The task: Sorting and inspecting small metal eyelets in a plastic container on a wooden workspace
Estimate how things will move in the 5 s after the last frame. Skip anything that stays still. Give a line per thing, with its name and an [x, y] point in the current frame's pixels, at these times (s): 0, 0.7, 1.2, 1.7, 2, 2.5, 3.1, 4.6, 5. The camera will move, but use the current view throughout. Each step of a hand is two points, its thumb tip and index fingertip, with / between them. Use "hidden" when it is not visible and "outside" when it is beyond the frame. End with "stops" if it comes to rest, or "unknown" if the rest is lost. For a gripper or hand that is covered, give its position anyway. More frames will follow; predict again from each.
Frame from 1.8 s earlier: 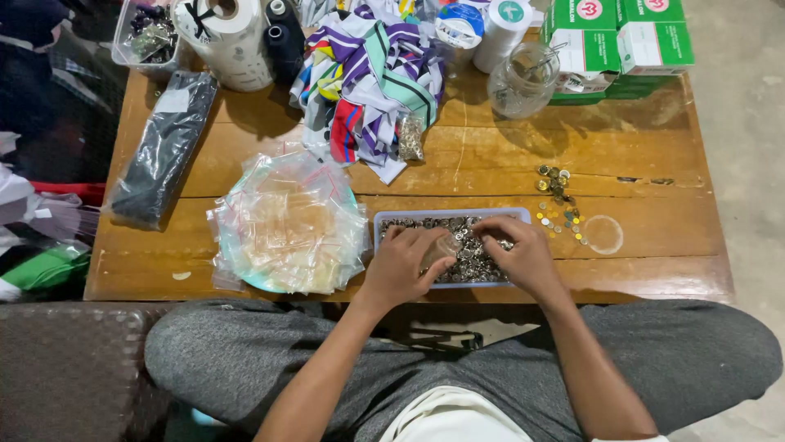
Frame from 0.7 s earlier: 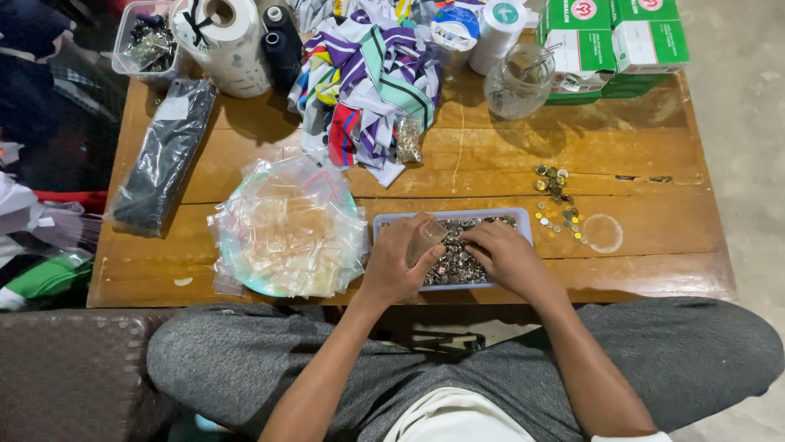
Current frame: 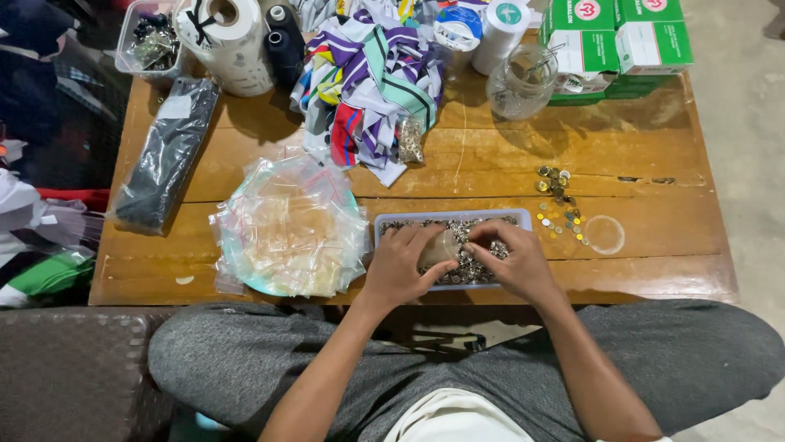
right hand: [469, 248]/[468, 234] [479, 235]/[471, 224] [471, 250]/[464, 239] [478, 240]/[466, 229] [482, 236]/[471, 230] [489, 237]/[479, 219] [469, 255]/[469, 247] [471, 248]/[469, 236] [472, 250]/[474, 242]

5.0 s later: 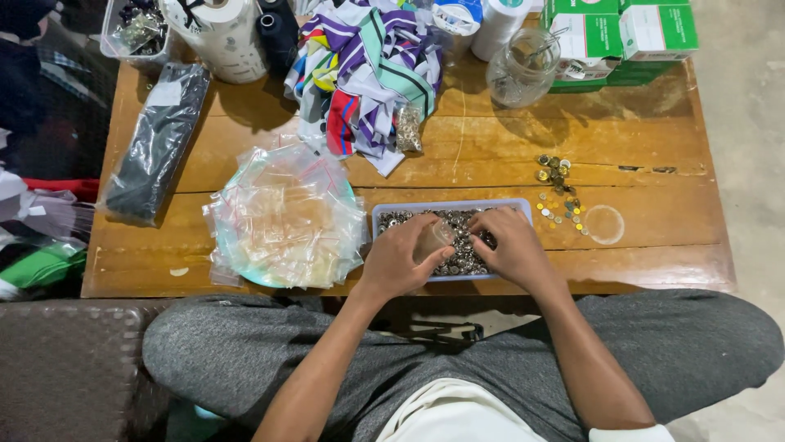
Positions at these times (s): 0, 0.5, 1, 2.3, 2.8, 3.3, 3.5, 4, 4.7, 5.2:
small clear zip bag: [434, 241] [440, 247] [446, 237] [429, 235] [436, 241] [414, 226] [415, 227] [419, 231] [439, 244] [427, 234]
left hand: [450, 254]/[439, 220] [453, 262]/[444, 228] [445, 252]/[445, 219] [447, 246]/[432, 228] [446, 252]/[444, 231] [430, 228]/[426, 218] [432, 230]/[428, 223] [437, 234]/[434, 220] [448, 257]/[443, 231] [441, 239]/[441, 220]
right hand: [471, 241]/[473, 234] [462, 241]/[459, 236] [469, 233]/[462, 226] [470, 228]/[468, 224] [468, 224]/[463, 220] [447, 250]/[443, 242] [456, 244]/[451, 238] [466, 239]/[474, 235] [458, 238]/[454, 227] [454, 246]/[449, 235]

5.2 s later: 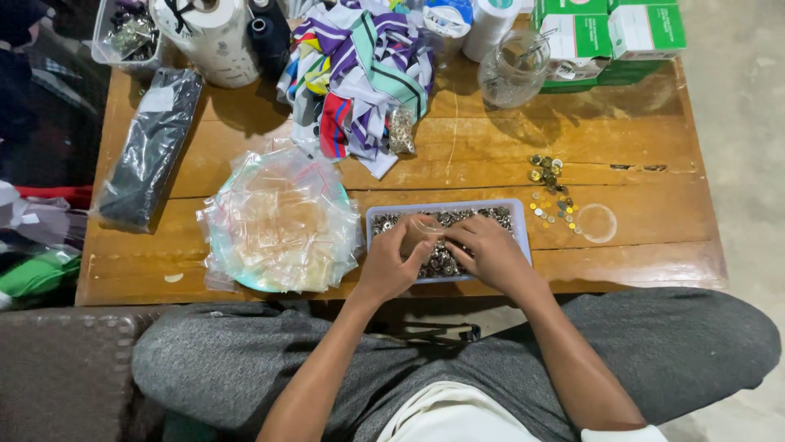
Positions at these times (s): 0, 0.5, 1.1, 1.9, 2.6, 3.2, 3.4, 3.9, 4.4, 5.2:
small clear zip bag: [421, 237] [432, 243] [436, 245] [417, 232] [422, 234] [418, 232] [410, 231] [411, 233] [415, 232] [421, 234]
left hand: [434, 242]/[434, 223] [445, 253]/[440, 231] [445, 257]/[440, 234] [427, 229]/[430, 221] [441, 246]/[433, 231] [434, 238]/[435, 226] [429, 230]/[424, 217] [427, 228]/[427, 220] [431, 233]/[431, 227] [440, 241]/[438, 225]
right hand: [449, 248]/[443, 236] [469, 231]/[460, 226] [463, 232]/[456, 228] [451, 241]/[446, 229] [459, 236]/[454, 230] [465, 232]/[460, 222] [457, 247]/[448, 233] [446, 248]/[445, 239] [459, 231]/[460, 222] [465, 229]/[458, 217]

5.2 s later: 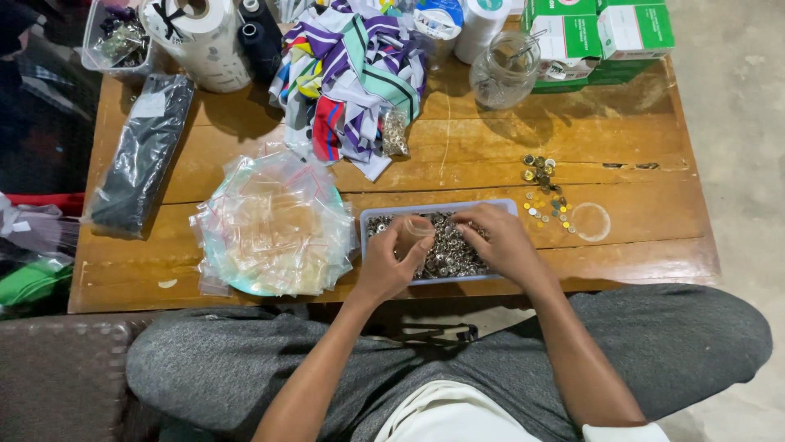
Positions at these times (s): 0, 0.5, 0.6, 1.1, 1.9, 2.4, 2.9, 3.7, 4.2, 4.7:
small clear zip bag: [415, 236] [417, 232] [423, 234] [422, 235] [425, 252] [413, 245] [408, 243] [409, 240] [417, 245] [419, 249]
left hand: [433, 243]/[431, 227] [442, 251]/[420, 232] [439, 255]/[415, 244] [441, 256]/[426, 216] [438, 268]/[431, 242] [436, 253]/[431, 238] [432, 247]/[426, 231] [432, 244]/[425, 225] [442, 256]/[432, 236] [444, 254]/[432, 231]
right hand: [459, 230]/[451, 218] [459, 234]/[458, 223] [459, 236]/[457, 225] [458, 238]/[448, 227] [445, 251]/[434, 239] [444, 252]/[432, 239] [461, 231]/[456, 221] [437, 242]/[442, 239] [452, 237]/[449, 222] [451, 249]/[444, 239]

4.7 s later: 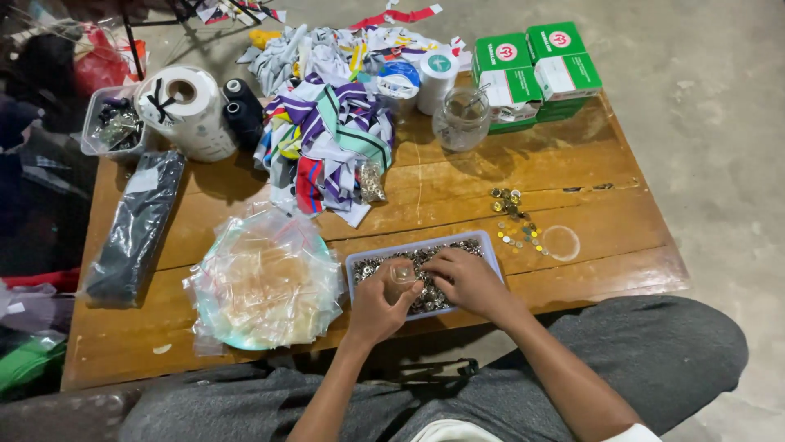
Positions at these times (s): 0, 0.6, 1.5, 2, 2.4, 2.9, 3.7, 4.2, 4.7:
small clear zip bag: [400, 281] [396, 280] [383, 268] [412, 283] [409, 281] [398, 268] [387, 270] [386, 276] [386, 279]
left hand: [424, 283]/[411, 263] [420, 286]/[409, 265] [404, 271]/[396, 257] [418, 301]/[413, 269] [415, 300]/[413, 268] [416, 292]/[401, 274] [409, 278]/[391, 263] [403, 277]/[397, 268] [404, 278]/[402, 271]

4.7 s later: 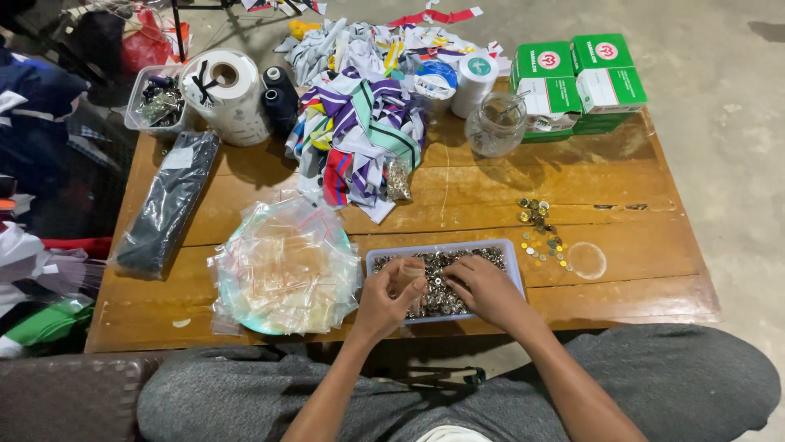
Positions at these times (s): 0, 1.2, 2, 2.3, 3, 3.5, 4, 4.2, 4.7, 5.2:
small clear zip bag: [408, 280] [411, 277] [415, 280] [420, 281] [422, 289] [414, 272] [404, 254] [400, 255] [400, 267] [425, 292]
left hand: [427, 280]/[425, 273] [424, 275]/[425, 267] [432, 279]/[429, 272] [437, 281]/[433, 273] [441, 294]/[433, 277] [418, 270]/[421, 257] [422, 275]/[406, 253] [417, 277]/[398, 256] [422, 281]/[405, 259] [444, 308]/[429, 272]
right hand: [450, 284]/[444, 275] [470, 264]/[458, 250] [442, 282]/[443, 276] [451, 276]/[449, 268] [439, 280]/[434, 275] [451, 277]/[447, 258] [455, 281]/[442, 264] [453, 275]/[441, 263] [459, 267]/[447, 259] [451, 272]/[445, 263]

